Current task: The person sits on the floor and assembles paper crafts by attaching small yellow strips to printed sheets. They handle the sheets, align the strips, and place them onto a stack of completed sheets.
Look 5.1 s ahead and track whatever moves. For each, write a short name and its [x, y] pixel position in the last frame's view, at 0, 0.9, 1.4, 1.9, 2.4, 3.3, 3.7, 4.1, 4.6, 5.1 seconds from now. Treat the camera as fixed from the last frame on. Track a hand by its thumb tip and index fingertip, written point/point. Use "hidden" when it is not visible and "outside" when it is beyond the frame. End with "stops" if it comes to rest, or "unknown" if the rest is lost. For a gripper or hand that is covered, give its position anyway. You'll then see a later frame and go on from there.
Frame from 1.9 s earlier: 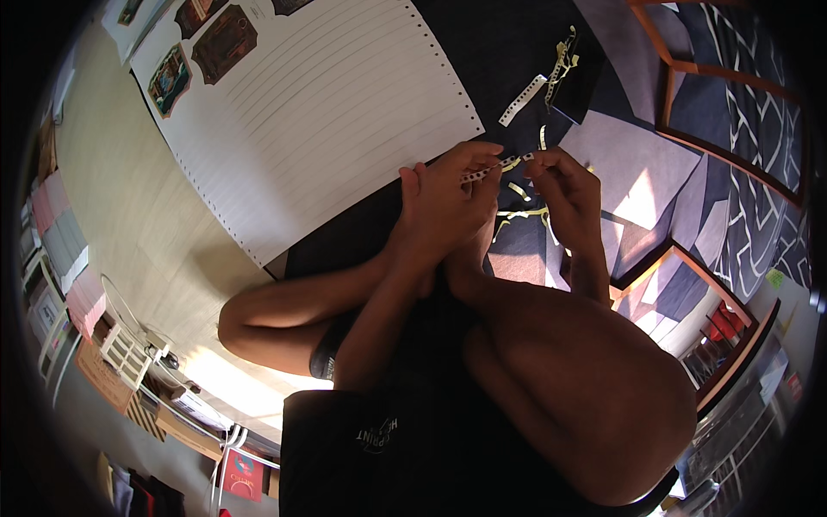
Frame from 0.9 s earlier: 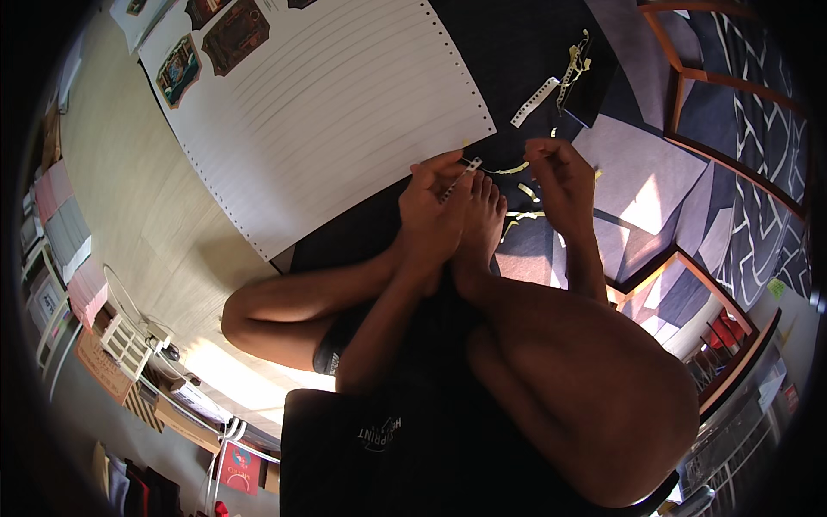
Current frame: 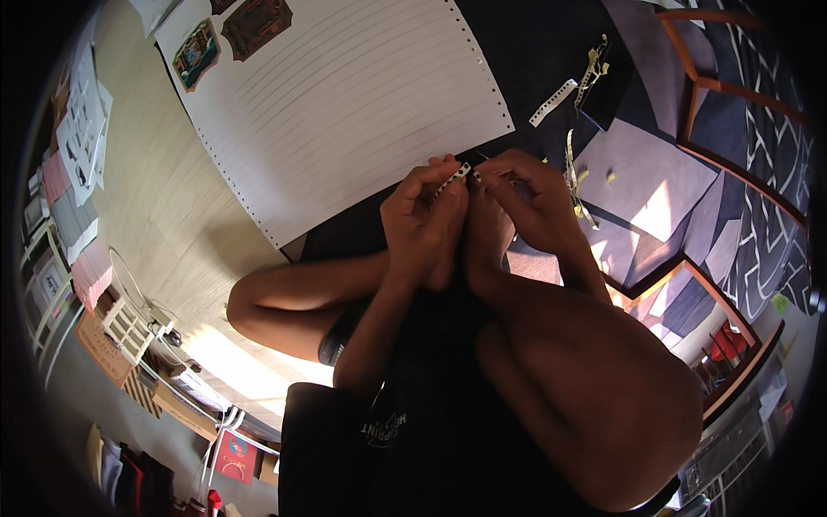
white sticker strip with black dots: [451, 180] [364, 178] [434, 192] [429, 190] [438, 188] [445, 188] [447, 190] [452, 188] [447, 188] [426, 180]
left hand: [454, 187]/[456, 169] [365, 185]/[362, 172] [438, 195]/[441, 173] [429, 198]/[431, 174] [430, 196]/[437, 177] [432, 197]/[438, 176] [434, 198]/[442, 176] [439, 199]/[445, 177] [441, 193]/[435, 181] [412, 175]/[423, 173]
right hand: [491, 181]/[482, 173] [493, 138]/[494, 133] [467, 179]/[464, 175] [455, 186]/[445, 181] [455, 189]/[448, 193] [458, 191]/[445, 190] [458, 190]/[448, 193] [462, 191]/[449, 190] [456, 196]/[449, 192] [464, 200]/[462, 196]

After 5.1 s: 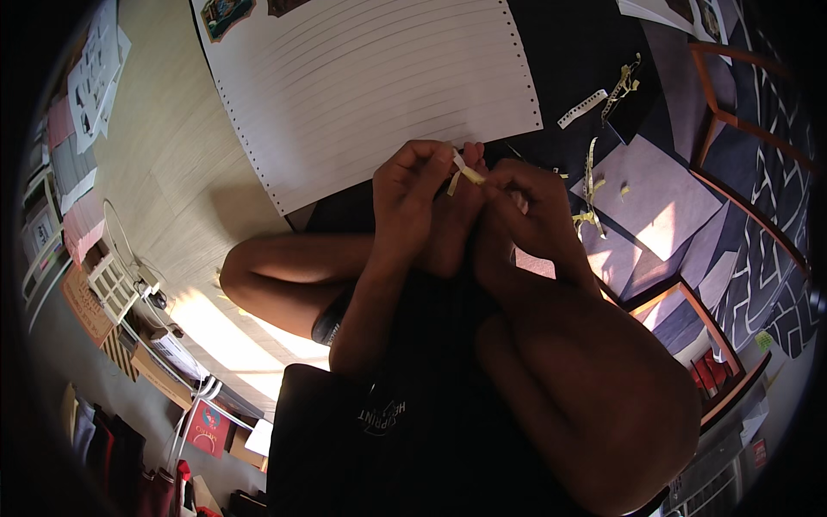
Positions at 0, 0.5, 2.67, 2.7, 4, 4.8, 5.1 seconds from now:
white sticker strip with black dots: [459, 162] [471, 179] [468, 171] [468, 171] [532, 92] [528, 76] [530, 89]
left hand: [447, 153]/[456, 153] [463, 181]/[466, 171] [463, 178]/[467, 155] [464, 178]/[468, 155] [505, 87]/[507, 65] [505, 87]/[521, 66] [503, 87]/[517, 65]
right hand: [493, 187]/[490, 183] [480, 193]/[470, 171] [482, 188]/[475, 164] [482, 187]/[475, 164] [535, 85]/[530, 86] [527, 83]/[526, 82] [534, 87]/[528, 87]

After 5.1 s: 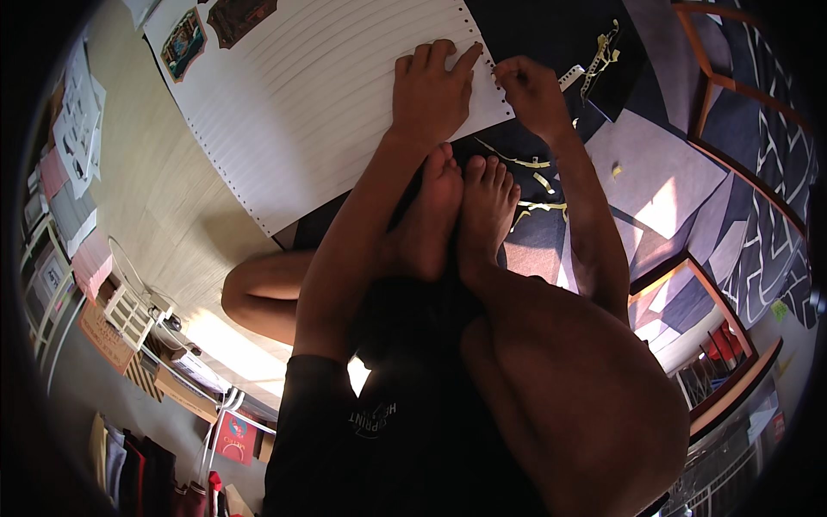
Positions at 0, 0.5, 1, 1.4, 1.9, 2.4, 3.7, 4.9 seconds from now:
stack of printed label sheets: [317, 78] [317, 78] [317, 78] [317, 78] [317, 78] [317, 78] [317, 78] [345, 48]
white sticker strip with black dots: [498, 75] [496, 68] [533, 97] [538, 134] [541, 142] hidden hidden hidden
left hand: [466, 78]/[478, 52] [468, 90]/[487, 63] [481, 95]/[491, 67] [487, 92]/[485, 56] [487, 90]/[484, 53] [403, 62]/[380, 23] [372, 66]/[341, 30] [242, 122]/[202, 113]
right hand: [500, 72]/[496, 73] [496, 75]/[494, 72] [539, 102]/[533, 101] [539, 141]/[536, 136] [535, 145]/[551, 144] [448, 86]/[461, 40] outside [440, 30]/outside

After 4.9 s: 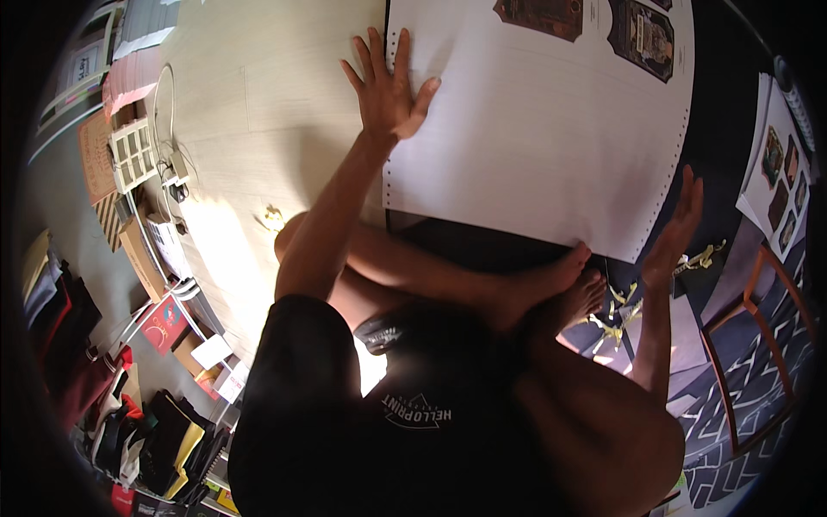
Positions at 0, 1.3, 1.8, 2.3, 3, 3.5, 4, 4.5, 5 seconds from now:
stack of printed label sheets: [543, 90] [541, 85] [536, 85] [535, 92] [533, 91] [527, 83] [526, 80] [532, 75] outside
left hand: [442, 88]/[407, 40] [395, 87]/[363, 55] [380, 109]/[359, 78] [412, 142]/[378, 106] [395, 131]/[359, 93] [417, 52]/[380, 25] [395, 20]/[377, 47] [404, 5]/[399, 13] outside
right hand: [675, 223]/[697, 178] [699, 297]/[699, 237] [691, 315]/[697, 254] [681, 317]/[685, 255] [664, 290]/[666, 230] [676, 201]/[674, 184] [675, 92]/[672, 113] [677, 94]/[668, 86] unknown

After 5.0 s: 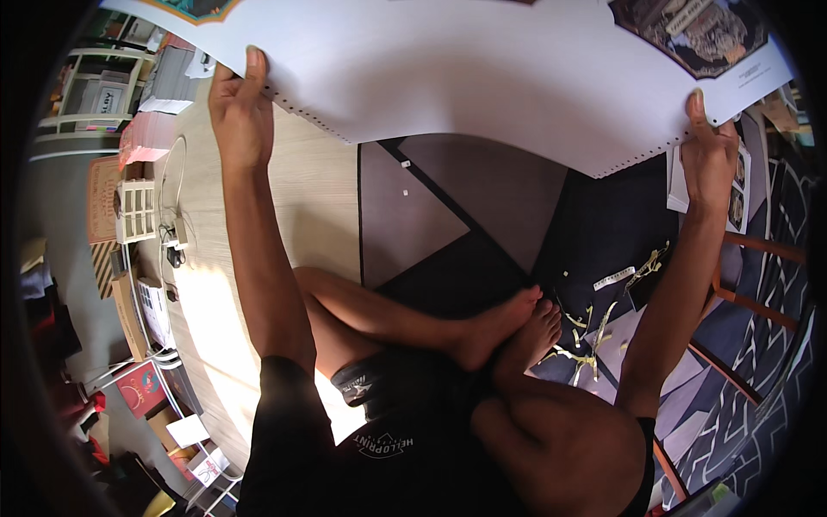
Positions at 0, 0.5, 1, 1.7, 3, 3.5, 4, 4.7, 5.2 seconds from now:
stack of printed label sheets: [472, 52] [472, 56] [499, 112] [508, 139] [493, 150] [482, 152] [486, 153] [486, 147] [495, 153]
left hand: [254, 52]/[258, 35] [266, 82]/[271, 64] [316, 91]/[309, 68] [308, 152]/[308, 85] [389, 155]/[384, 151] [383, 168]/[378, 165] [349, 156]/[329, 139] [382, 170]/[354, 147] [379, 168]/[356, 147]
right hand: [696, 96]/[689, 84] [687, 124]/[687, 110] [665, 145]/[665, 116] [630, 174]/[638, 118] [587, 169]/[601, 168] [573, 192]/[596, 173] [582, 194]/[602, 174] [595, 189]/[608, 173] [587, 196]/[613, 174]

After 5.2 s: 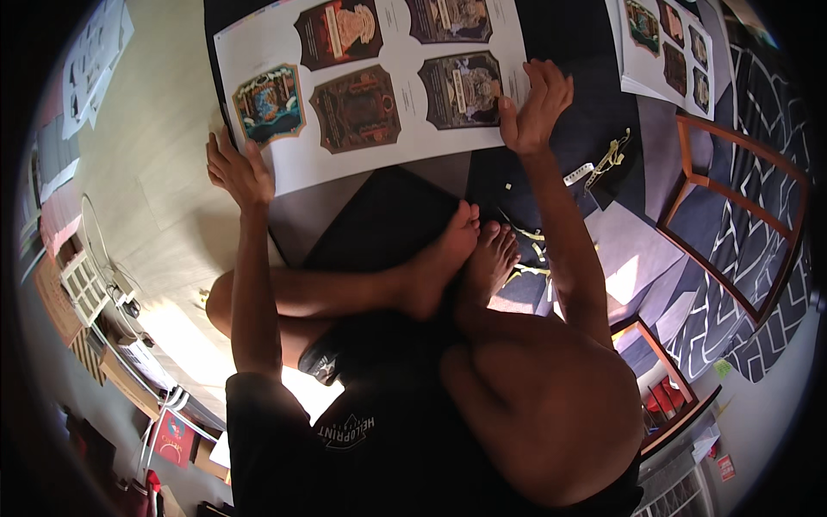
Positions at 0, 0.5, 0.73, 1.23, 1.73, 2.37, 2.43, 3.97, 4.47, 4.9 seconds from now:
stack of printed label sheets: [375, 71] [374, 72] [367, 70] [365, 69] [362, 55] [399, 67] [404, 58] outside outside hidden
left hand: [253, 141]/[223, 129] [253, 142]/[223, 133] [236, 147]/[224, 133] [249, 147]/[247, 166] [243, 151]/[231, 159] [293, 152]/[298, 150] [280, 153]/[294, 150] [306, 81]/[264, 79] [306, 81]/[266, 79] [302, 80]/[258, 78]
right hand: [511, 92]/[542, 59] [571, 75]/[567, 67] [522, 112]/[540, 128] [515, 102]/[514, 118] [485, 107]/[491, 86] [452, 134]/[463, 104] [462, 128]/[475, 95] outside outside outside

